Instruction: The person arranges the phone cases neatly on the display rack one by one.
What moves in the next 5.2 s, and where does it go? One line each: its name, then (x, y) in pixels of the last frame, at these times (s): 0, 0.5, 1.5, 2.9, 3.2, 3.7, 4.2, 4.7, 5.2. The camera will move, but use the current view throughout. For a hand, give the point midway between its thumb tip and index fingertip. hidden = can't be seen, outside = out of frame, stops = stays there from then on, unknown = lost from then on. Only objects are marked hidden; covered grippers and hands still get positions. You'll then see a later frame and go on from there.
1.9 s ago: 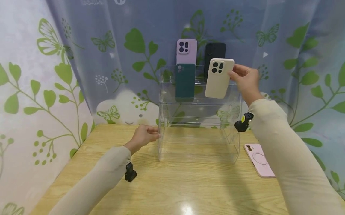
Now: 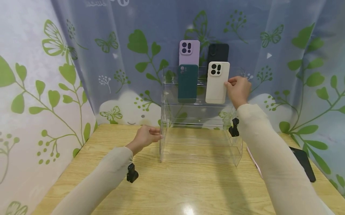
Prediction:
pink phone case with ring: (255, 162) (255, 162) (255, 162) (262, 162) (261, 164) (261, 164) (264, 154) (265, 132) (248, 114)
right hand: (224, 83) (224, 83) (246, 103) (250, 155) (249, 157) (249, 155) (256, 144) (258, 123) (243, 105)

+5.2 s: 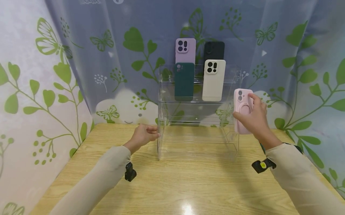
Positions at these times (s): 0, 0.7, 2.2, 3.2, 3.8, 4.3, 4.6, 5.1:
pink phone case with ring: (244, 111) (207, 101) (185, 101) stops
right hand: (239, 103) (204, 93) (185, 93) (184, 96) (204, 103) (240, 125) (263, 141) (286, 170)

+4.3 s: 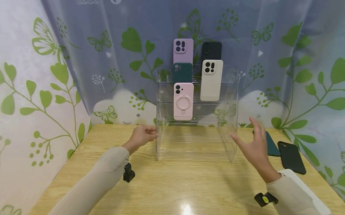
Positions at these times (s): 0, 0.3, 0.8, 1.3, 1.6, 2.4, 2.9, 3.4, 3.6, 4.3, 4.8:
white phone case: (305, 191) (305, 191) (305, 191) (299, 191) (299, 190) (282, 176) (259, 152) (237, 124) (231, 115) (217, 97) (214, 98)
right hand: (238, 124) (260, 140) (282, 168) (281, 177) (281, 177) (267, 165) (247, 142) (231, 114) (226, 105) (217, 88) (212, 91)

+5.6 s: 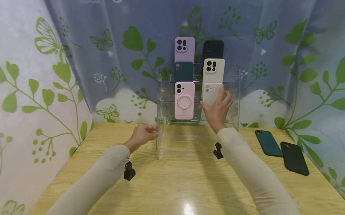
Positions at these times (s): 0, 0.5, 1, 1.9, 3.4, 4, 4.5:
dark teal phone case: (269, 143) (269, 143) (269, 143) (269, 143) (263, 145) (256, 152) (257, 153)
right hand: (210, 94) (211, 94) (236, 96) (260, 127) (255, 144) (249, 152) (246, 141)

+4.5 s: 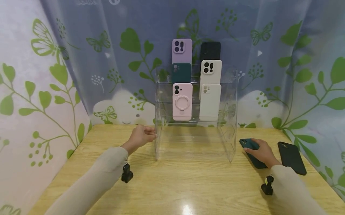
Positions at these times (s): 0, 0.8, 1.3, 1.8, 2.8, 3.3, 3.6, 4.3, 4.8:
dark teal phone case: (254, 153) (253, 153) (259, 142) (261, 130) (210, 117) (190, 115) (184, 117) (182, 121) (182, 122)
right hand: (244, 141) (242, 141) (249, 128) (252, 115) (207, 101) (190, 101) (185, 105) (180, 109) (180, 109)

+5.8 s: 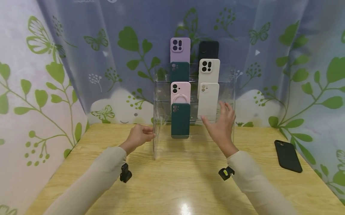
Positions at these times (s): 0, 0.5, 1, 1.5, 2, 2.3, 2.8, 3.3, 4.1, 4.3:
black phone case: (288, 156) (288, 156) (288, 156) (286, 154) (283, 155) (273, 156) (272, 156) (271, 156) (267, 146) (266, 139)
right hand: (209, 108) (247, 117) (274, 133) (280, 145) (275, 149) (268, 151) (265, 143) (261, 144) (257, 133) (257, 126)

